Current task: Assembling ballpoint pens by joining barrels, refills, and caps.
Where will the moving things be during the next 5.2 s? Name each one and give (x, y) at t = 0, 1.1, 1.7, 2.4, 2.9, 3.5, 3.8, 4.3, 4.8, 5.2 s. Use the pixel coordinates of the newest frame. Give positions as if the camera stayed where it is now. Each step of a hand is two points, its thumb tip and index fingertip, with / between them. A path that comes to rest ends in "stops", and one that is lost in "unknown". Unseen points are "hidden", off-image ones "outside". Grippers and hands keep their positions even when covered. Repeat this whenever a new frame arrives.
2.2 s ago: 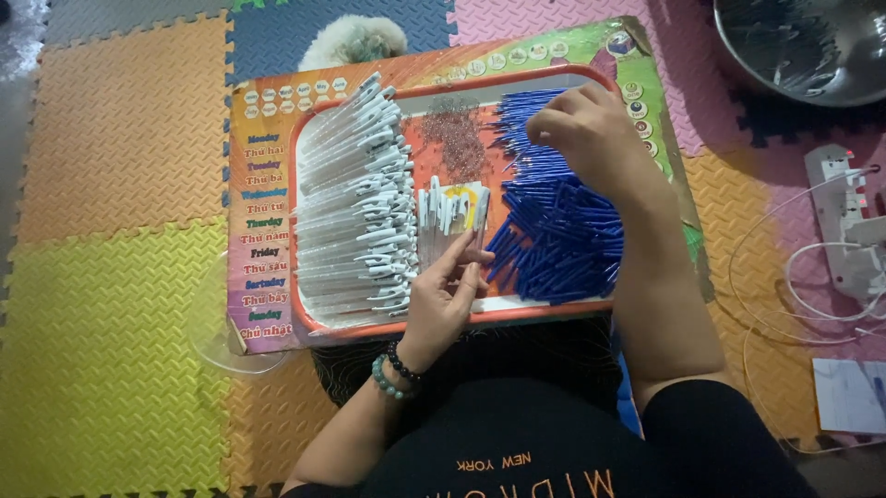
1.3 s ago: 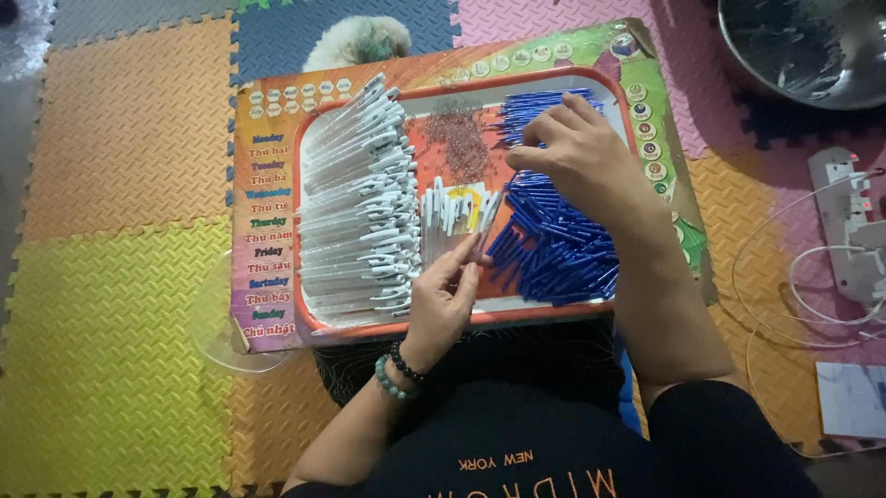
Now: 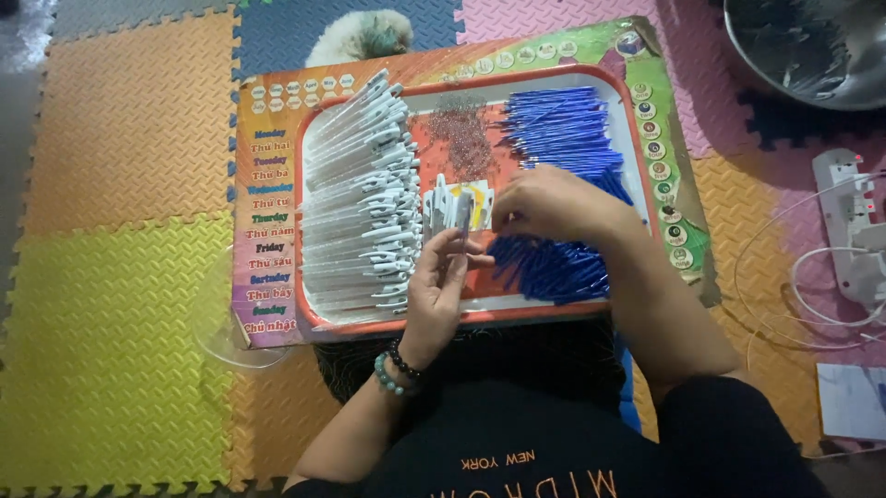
clear pen barrel with white clip: (462, 225) (475, 218) (476, 219) (484, 227) (487, 228) (486, 225) (485, 222) (486, 226) (488, 226) (465, 229)
blue pen plunger: hidden (501, 173) (504, 175) (506, 169) (505, 176) (499, 184) (495, 186) (485, 189) (475, 191) (467, 193)
left hand: (459, 258)/(462, 227) (470, 258)/(472, 225) (468, 257)/(472, 224) (477, 266)/(481, 231) (479, 266)/(483, 232) (477, 264)/(480, 228) (475, 265)/(478, 232) (475, 265)/(481, 229) (481, 265)/(483, 229) (458, 272)/(458, 236)
right hand: (506, 231)/(509, 231) (511, 164)/(506, 164) (518, 182)/(511, 167) (511, 158)/(510, 138) (517, 155)/(505, 149) (508, 165)/(501, 163) (502, 176)/(497, 176) (503, 181)/(497, 184) (503, 184)/(509, 191) (505, 153)/(508, 148)

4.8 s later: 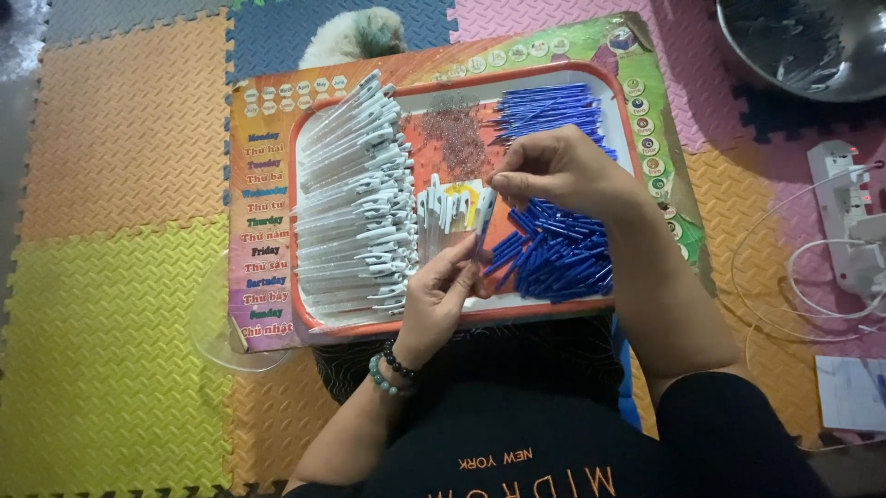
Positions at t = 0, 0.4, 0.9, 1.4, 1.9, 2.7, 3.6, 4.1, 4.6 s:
clear pen barrel with white clip: (482, 224) (458, 228) (95, 282) hidden hidden hidden hidden hidden hidden
blue pen plunger: (467, 190) (460, 191) (56, 254) hidden hidden hidden hidden hidden hidden
left hand: (475, 264)/(477, 228) (453, 272)/(452, 235) (138, 303)/(126, 291) (171, 299)/(145, 285) (481, 268)/(476, 238) (480, 255)/(490, 230) (484, 258)/(492, 232) (487, 265)/(491, 239) (483, 260)/(488, 237)
right hand: (495, 182)/(501, 189) (497, 150)/(501, 145) (490, 169)/(491, 165) (487, 181)/(477, 170) (495, 211)/(496, 204) (520, 124)/(519, 115) (507, 171)/(498, 166) (511, 175)/(508, 173) (554, 166)/(554, 156)

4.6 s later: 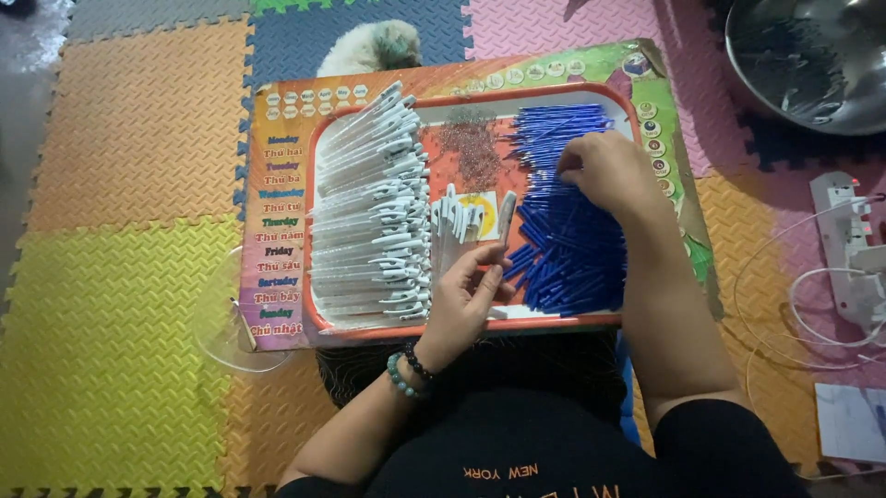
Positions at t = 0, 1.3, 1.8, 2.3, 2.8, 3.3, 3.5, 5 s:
clear pen barrel with white clip: (504, 227) (504, 226) (507, 228) (511, 240) (480, 227) (490, 220) (499, 222) (503, 225)
blue pen plunger: hidden hidden hidden hidden hidden (505, 161) (507, 164) (520, 172)
thin blue ink refill: hidden (529, 182) (519, 204) hidden hidden hidden hidden hidden
left hand: (496, 268)/(502, 246) (491, 270)/(495, 236) (491, 265)/(499, 233) (496, 270)/(510, 241) (486, 262)/(480, 231) (489, 264)/(485, 229) (496, 266)/(493, 227) (495, 271)/(494, 228)
right hand: (568, 180)/(568, 171) (531, 177)/(537, 174) (530, 182)/(529, 176) (507, 212)/(494, 203) (517, 258)/(510, 250) (514, 174)/(506, 163) (513, 171)/(509, 161) (532, 171)/(523, 165)

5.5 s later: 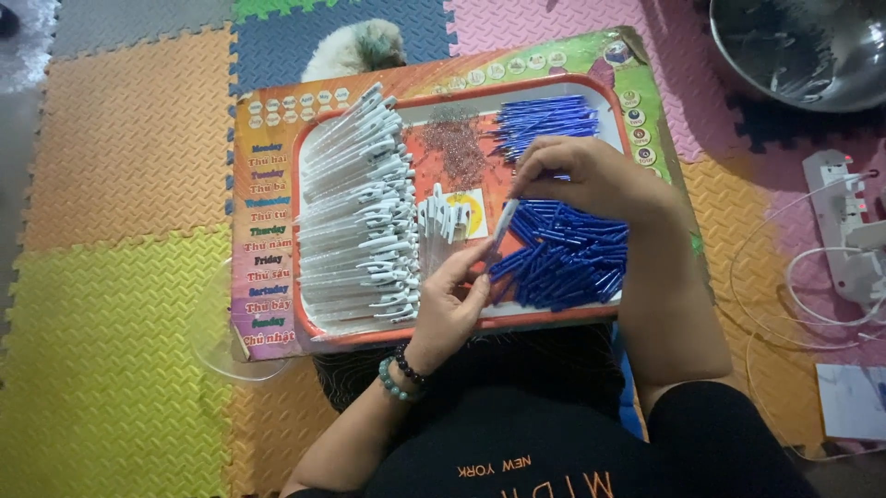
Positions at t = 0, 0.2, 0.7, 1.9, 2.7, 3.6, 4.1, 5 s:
clear pen barrel with white clip: (500, 232) (505, 236) (489, 220) (488, 220) (493, 223) (491, 221) (122, 249) hidden
blue pen plunger: (502, 167) (503, 165) (505, 163) (497, 180) hidden (498, 181) (84, 210) hidden
left hand: (486, 275)/(492, 235) (485, 279)/(491, 242) (485, 268)/(479, 228) (485, 268)/(482, 232) (489, 270)/(485, 233) (486, 267)/(481, 231) (163, 282)/(140, 264) (394, 278)/(400, 259)
right hand: (525, 192)/(522, 193) (529, 204)/(523, 171) (505, 155)/(496, 134) (502, 171)/(498, 175) (502, 180)/(502, 185) (506, 162)/(499, 166) (499, 166)/(515, 164) (445, 214)/(437, 214)

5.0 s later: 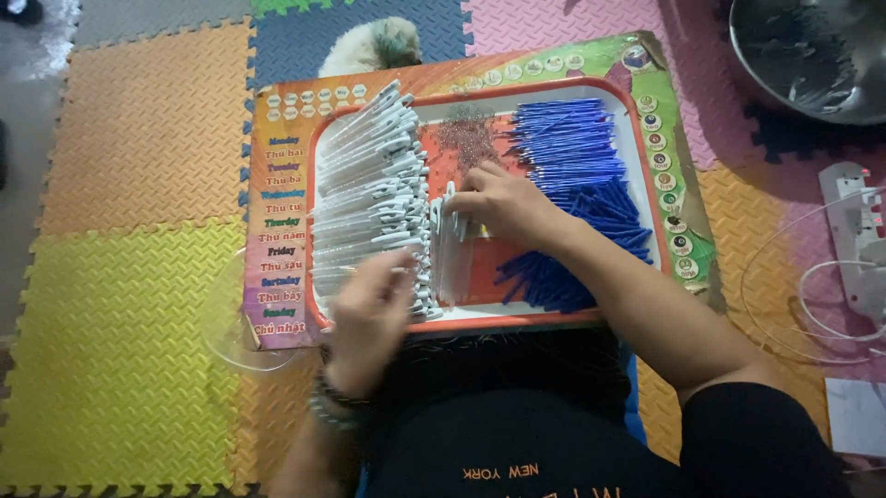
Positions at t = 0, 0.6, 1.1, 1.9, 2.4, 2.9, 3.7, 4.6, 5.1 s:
clear pen barrel with white clip: hidden (471, 228) (492, 212) (496, 217) (495, 216) (495, 215) (482, 236) (493, 207) (513, 215)
thin blue ink refill: hidden hidden hidden hidden hidden hidden hidden (535, 146) (533, 176)
left hand: (408, 272)/(415, 253) (466, 268)/(459, 239) (490, 262)/(496, 239) (490, 265)/(494, 243) (490, 264)/(493, 240) (489, 263)/(492, 240) (491, 260)/(489, 241) (492, 269)/(489, 234) (496, 272)/(499, 238)
right hand: (458, 211)/(451, 211) (480, 196)/(473, 193) (502, 170)/(507, 155) (507, 173)/(514, 162) (518, 159)/(517, 151) (517, 169)/(521, 156) (563, 150)/(565, 143) (546, 131)/(546, 133) (546, 151)/(541, 160)

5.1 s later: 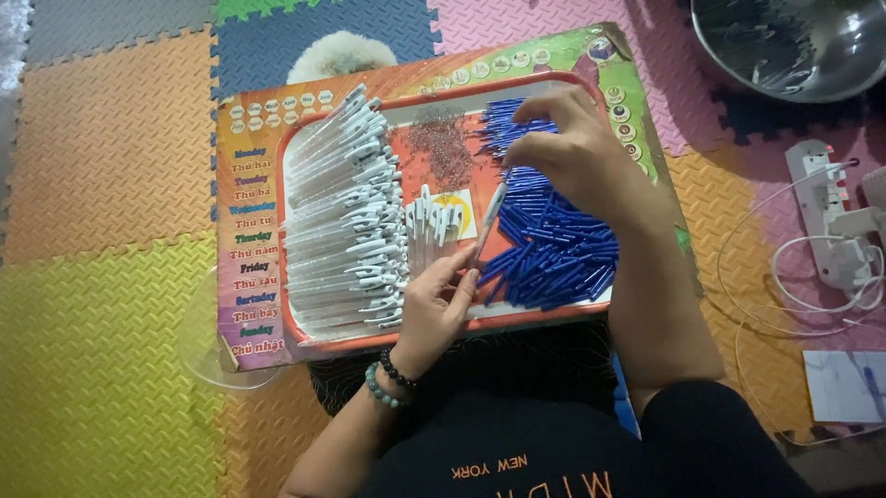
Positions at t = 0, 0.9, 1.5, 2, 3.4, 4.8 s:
clear pen barrel with white clip: (489, 219) (465, 221) (477, 220) (480, 221) (470, 218) hidden
blue pen plunger: hidden hidden (500, 166) (497, 169) (484, 176) hidden
left hand: (476, 278)/(476, 243) (469, 271)/(466, 243) (469, 270)/(469, 244) (472, 271)/(471, 242) (464, 269)/(464, 242) (440, 269)/(435, 246)
right hand: (516, 152)/(512, 163) (512, 217)/(516, 213) (510, 138)/(513, 119) (505, 150)/(505, 135) (496, 162)/(492, 156) (470, 171)/(471, 165)

